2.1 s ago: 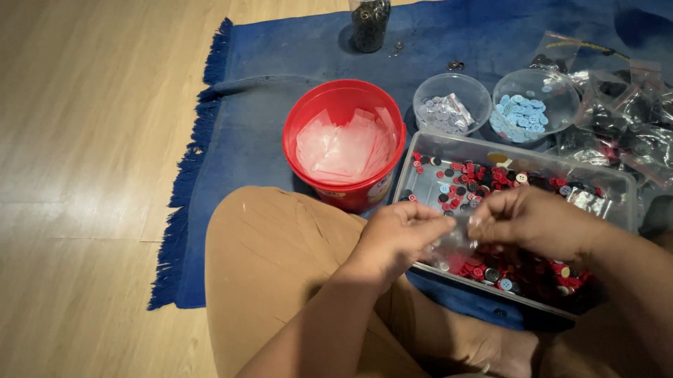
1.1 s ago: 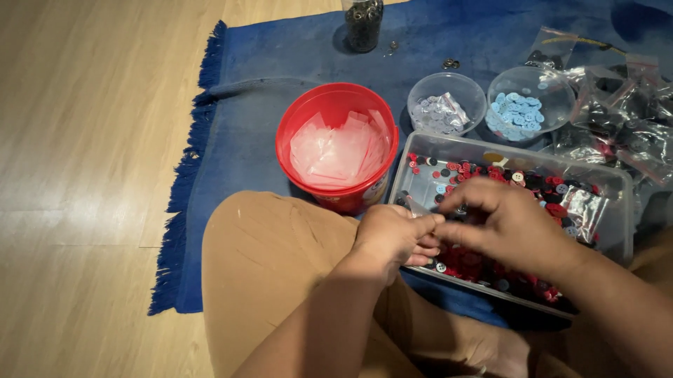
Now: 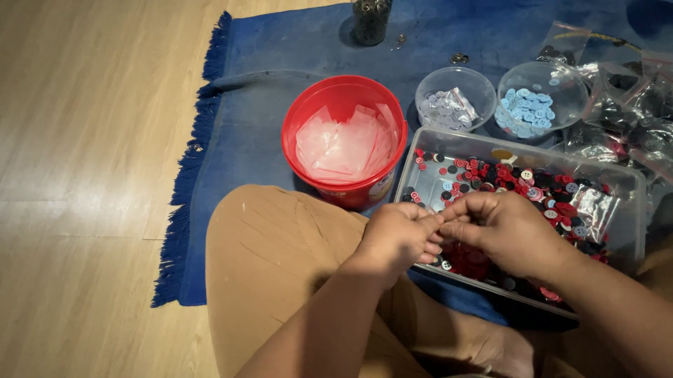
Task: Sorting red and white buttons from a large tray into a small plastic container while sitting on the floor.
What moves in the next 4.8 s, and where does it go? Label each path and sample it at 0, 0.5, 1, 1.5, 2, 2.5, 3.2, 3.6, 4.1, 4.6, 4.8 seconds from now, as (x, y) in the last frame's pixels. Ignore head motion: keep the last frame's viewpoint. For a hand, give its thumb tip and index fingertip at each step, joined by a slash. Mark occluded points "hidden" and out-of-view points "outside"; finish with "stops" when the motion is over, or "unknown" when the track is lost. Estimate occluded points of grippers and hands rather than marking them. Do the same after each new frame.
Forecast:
small clear zip bag: (437, 222) (437, 229) (438, 228) (444, 235) (426, 219) (425, 222) (425, 223) (425, 224) (431, 224) (430, 236) (426, 237)
left hand: (438, 220)/(440, 229) (426, 223)/(428, 217) (425, 232)/(427, 223) (460, 255)/(451, 209) (439, 229)/(430, 203) (434, 241)/(426, 210) (436, 238)/(427, 210) (437, 240)/(427, 211) (438, 242)/(430, 213) (435, 251)/(433, 239) (434, 252)/(435, 228)
right hand: (450, 230)/(439, 226) (454, 234)/(444, 229) (466, 233)/(463, 229) (467, 241)/(458, 234) (465, 225)/(450, 183) (467, 241)/(445, 227) (477, 221)/(475, 213) (506, 196)/(500, 196) (476, 215)/(474, 215) (444, 244)/(436, 229) (440, 241)/(434, 230)

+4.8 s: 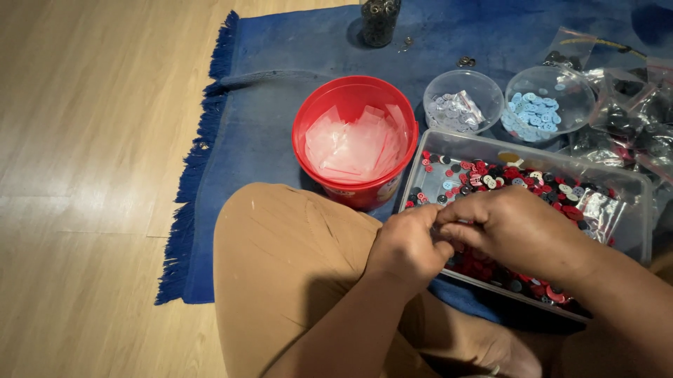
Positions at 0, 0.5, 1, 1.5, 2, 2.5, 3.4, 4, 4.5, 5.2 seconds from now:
small clear zip bag: (436, 232) (436, 216) stops
left hand: (445, 247)/(446, 223) (442, 234)/(433, 205) (440, 233)/(434, 203) (442, 236)/(439, 207) (442, 237)/(436, 210) (443, 238)/(439, 220) (441, 236)/(433, 222) (443, 236)/(441, 211) (434, 234)/(434, 207) (436, 235)/(435, 208)
right hand: (452, 236)/(446, 225) (493, 208)/(489, 202) (453, 222)/(465, 219) (454, 208)/(443, 199) (451, 209)/(437, 201) (448, 206)/(433, 199) (439, 217)/(431, 214) (459, 196)/(451, 191) (477, 195)/(478, 186) (465, 206)/(474, 197)

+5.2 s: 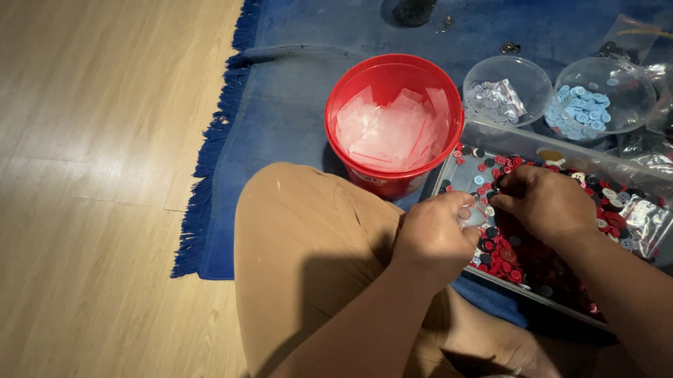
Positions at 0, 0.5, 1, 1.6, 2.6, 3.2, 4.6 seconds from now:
left hand: (471, 231)/(470, 202) (472, 232)/(469, 205) (473, 231)/(470, 205) (475, 233)/(471, 206) (479, 234)/(466, 225) (490, 228)/(478, 207) (479, 234)/(475, 205)
right hand: (498, 202)/(507, 193) (495, 202)/(488, 194) (489, 198)/(480, 189) (490, 204)/(473, 194) (487, 221)/(473, 224) (455, 235)/(444, 221) (540, 192)/(528, 196)

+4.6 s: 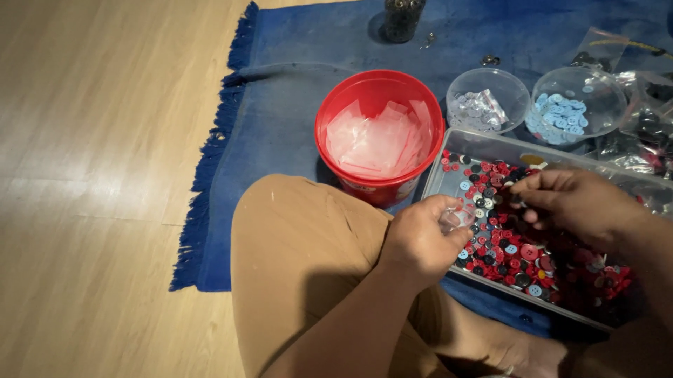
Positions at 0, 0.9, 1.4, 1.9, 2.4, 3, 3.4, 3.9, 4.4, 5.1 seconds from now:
left hand: (463, 237)/(459, 210) (465, 239)/(463, 211) (465, 238)/(460, 208) (465, 237)/(461, 210) (465, 239)/(462, 212) (464, 246)/(465, 217) (464, 242)/(463, 226) (470, 243)/(471, 216) (473, 229)/(469, 199) (473, 239)/(468, 205)
right hand: (523, 195)/(512, 199) (522, 217)/(509, 209) (523, 200)/(512, 204) (496, 218)/(490, 216) (506, 209)/(501, 211) (499, 207)/(498, 213) (477, 234)/(471, 225) (477, 233)/(460, 227) (522, 201)/(517, 186) (529, 194)/(517, 197)

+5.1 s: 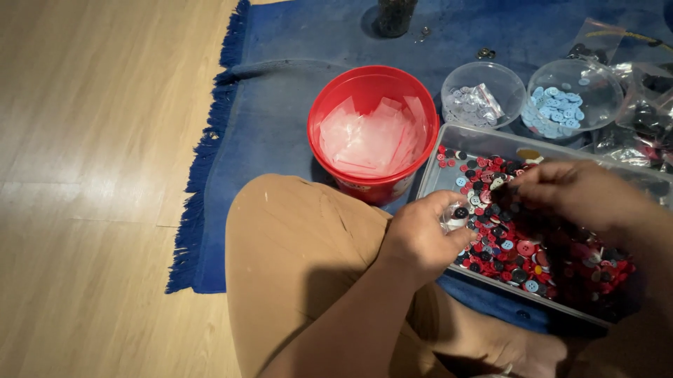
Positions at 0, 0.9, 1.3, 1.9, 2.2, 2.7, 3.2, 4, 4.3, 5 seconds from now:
small clear zip bag: (454, 216) (451, 227) (453, 227) (465, 239) (457, 219) (449, 216) (456, 205) (449, 219) (447, 220) (446, 208)
left hand: (467, 238)/(462, 204) (455, 239)/(463, 210) (454, 242)/(462, 194) (460, 246)/(465, 219) (454, 242)/(458, 197) (456, 233)/(455, 190) (449, 228)/(452, 187) (456, 238)/(453, 218) (448, 232)/(451, 207) (452, 218)/(442, 198)
right hand: (524, 191)/(511, 194) (466, 235)/(451, 231) (470, 230)/(456, 218) (474, 243)/(463, 242) (481, 248)/(476, 248) (478, 245)/(463, 245) (465, 223)/(473, 218) (459, 219)/(452, 205) (466, 218)/(450, 179) (491, 237)/(472, 228)

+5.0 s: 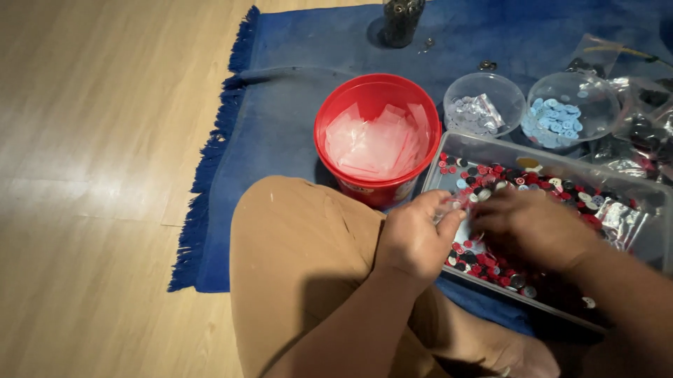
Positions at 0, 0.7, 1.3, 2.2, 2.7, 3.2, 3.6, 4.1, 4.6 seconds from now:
small clear zip bag: (451, 207) (456, 208) (462, 215) (455, 208) (452, 208) (458, 210) stops
left hand: (457, 216)/(447, 197) (463, 225)/(454, 198) (470, 232)/(460, 201) (463, 223)/(452, 197) (461, 224)/(452, 198) (463, 227)/(461, 209) (465, 224)/(456, 200) stops
right hand: (495, 238)/(476, 229) (474, 228)/(467, 210) (484, 225)/(493, 223) (487, 185)/(481, 184) (471, 216)/(471, 216) (480, 198)/(468, 200) (512, 205)/(516, 202) (513, 202)/(514, 203) (500, 201)/(493, 195)

